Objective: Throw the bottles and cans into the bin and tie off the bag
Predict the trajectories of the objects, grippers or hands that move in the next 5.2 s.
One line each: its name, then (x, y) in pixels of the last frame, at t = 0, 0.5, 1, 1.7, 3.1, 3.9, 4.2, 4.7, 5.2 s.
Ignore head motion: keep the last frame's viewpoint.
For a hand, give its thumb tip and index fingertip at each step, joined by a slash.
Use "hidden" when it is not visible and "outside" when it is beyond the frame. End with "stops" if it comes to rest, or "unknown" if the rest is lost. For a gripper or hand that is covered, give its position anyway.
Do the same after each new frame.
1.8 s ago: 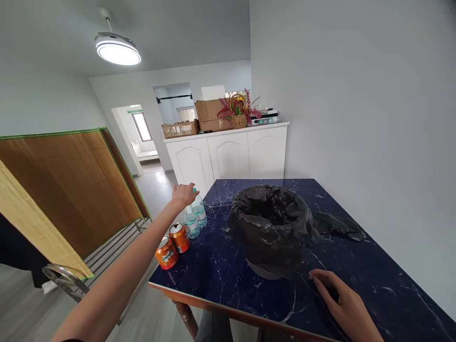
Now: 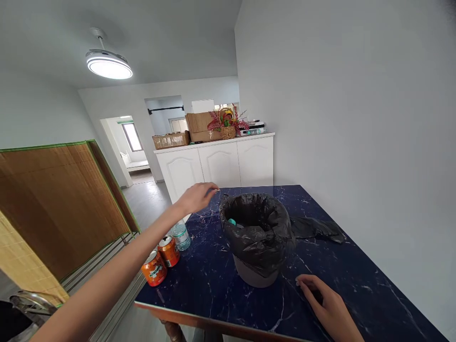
clear plastic bottle with teal cap: (181, 235) (180, 229) (243, 203) (246, 225) stops
orange soda can: (169, 252) (169, 252) (169, 252) (170, 252) (245, 212) stops
orange soda can: (154, 269) (154, 269) (154, 269) (154, 269) (158, 267) (256, 205) (262, 214) stops
left hand: (216, 192)/(218, 191) (180, 207)/(179, 205) (237, 189)/(235, 182) (178, 242)/(175, 231) (164, 264)/(163, 248) (258, 203)/(251, 185) (217, 191)/(214, 184) (194, 263)/(192, 249) (193, 269)/(192, 253)

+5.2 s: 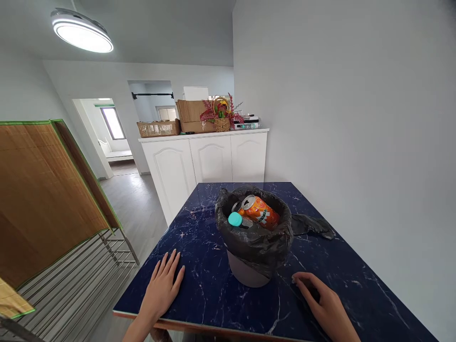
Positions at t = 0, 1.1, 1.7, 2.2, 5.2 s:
clear plastic bottle with teal cap: (245, 223) (245, 223) (245, 223) (245, 223) (197, 184)
black trash bag: (254, 237) (254, 237) (254, 237) hidden (178, 154)
left hand: (182, 271)/(180, 253) (183, 272)/(181, 254) (183, 273)/(181, 257) (196, 245)/(203, 244) unknown

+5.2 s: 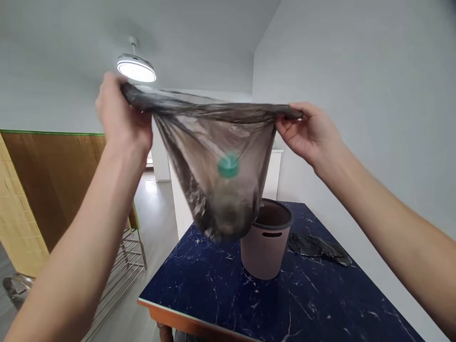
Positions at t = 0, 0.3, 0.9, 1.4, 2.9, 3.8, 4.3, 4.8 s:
clear plastic bottle with teal cap: (229, 190) (166, 257) (172, 273) (172, 280) hidden hidden hidden hidden
black trash bag: (217, 166) (190, 233) (199, 249) (205, 257) (207, 280) (215, 285) (213, 267) (212, 267)
right hand: (288, 109)/(303, 108) (251, 163)/(258, 161) (253, 210)/(260, 216) (267, 216)/(273, 223) (229, 247)/(237, 253) (197, 241)/(203, 254) (255, 212)/(242, 220) (233, 272)/(240, 230)

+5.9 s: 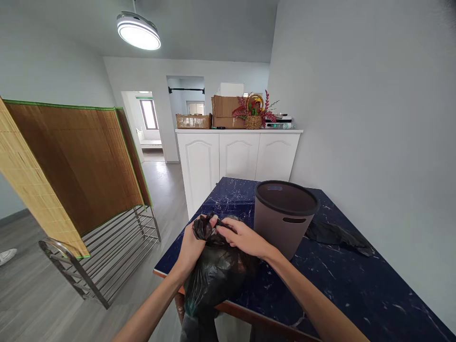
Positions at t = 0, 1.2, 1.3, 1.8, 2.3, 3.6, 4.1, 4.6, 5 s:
black trash bag: (217, 266) (220, 268) (220, 269) (219, 268) (217, 273) (208, 271) (274, 309) (419, 297) (387, 287)
left hand: (222, 221)/(213, 230) (214, 249)/(219, 232) (211, 247)/(218, 240) (213, 245)/(213, 249) (221, 222)/(221, 235) (197, 225)/(201, 230) (182, 230)/(191, 235) (205, 241)/(204, 245) (206, 243)/(204, 247)
right hand: (217, 228)/(222, 236) (208, 225)/(212, 237) (212, 241)/(219, 242) (237, 233)/(218, 230) (231, 225)/(221, 233) (208, 257)/(209, 252) (300, 281)/(305, 290) (443, 284)/(445, 279) (387, 266)/(391, 266)

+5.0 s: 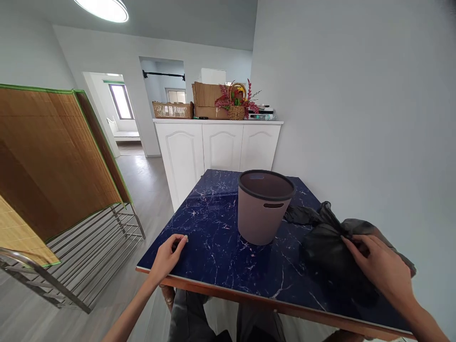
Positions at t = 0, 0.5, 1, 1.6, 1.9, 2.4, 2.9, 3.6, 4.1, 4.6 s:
black trash bag: (346, 256) (365, 258) stops
black trash bag: (302, 216) (302, 216) (296, 211) hidden (283, 252) (231, 256) (215, 271) (232, 243) (210, 239) (197, 250)
left hand: (189, 238)/(188, 242) (188, 239)/(187, 242) (188, 239)/(187, 242) (215, 239)/(221, 240) (242, 258)/(239, 233) (197, 215)/(197, 222) (149, 192)/(152, 198) (228, 249)/(218, 263) (192, 229)/(179, 253) (169, 222)/(181, 233)
right hand: (346, 240)/(349, 239) (286, 235)/(284, 230) (288, 209)/(287, 204) (311, 231)/(297, 219) (297, 230)/(279, 222) (263, 241)/(276, 216) (259, 242)/(259, 248) (244, 200)/(242, 218) (235, 239)/(243, 213) (236, 294)/(262, 307)

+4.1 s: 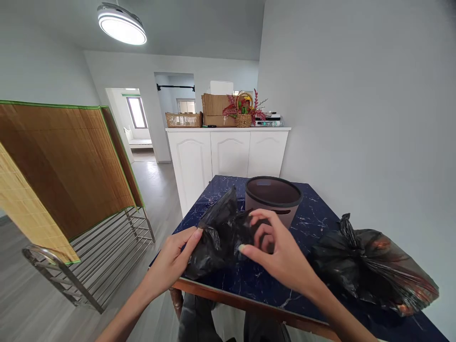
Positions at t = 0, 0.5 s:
black trash bag: (219, 239) (210, 249)
left hand: (203, 231)/(191, 253) (182, 224)/(193, 234)
right hand: (242, 242)/(250, 217) (243, 296)/(269, 310)

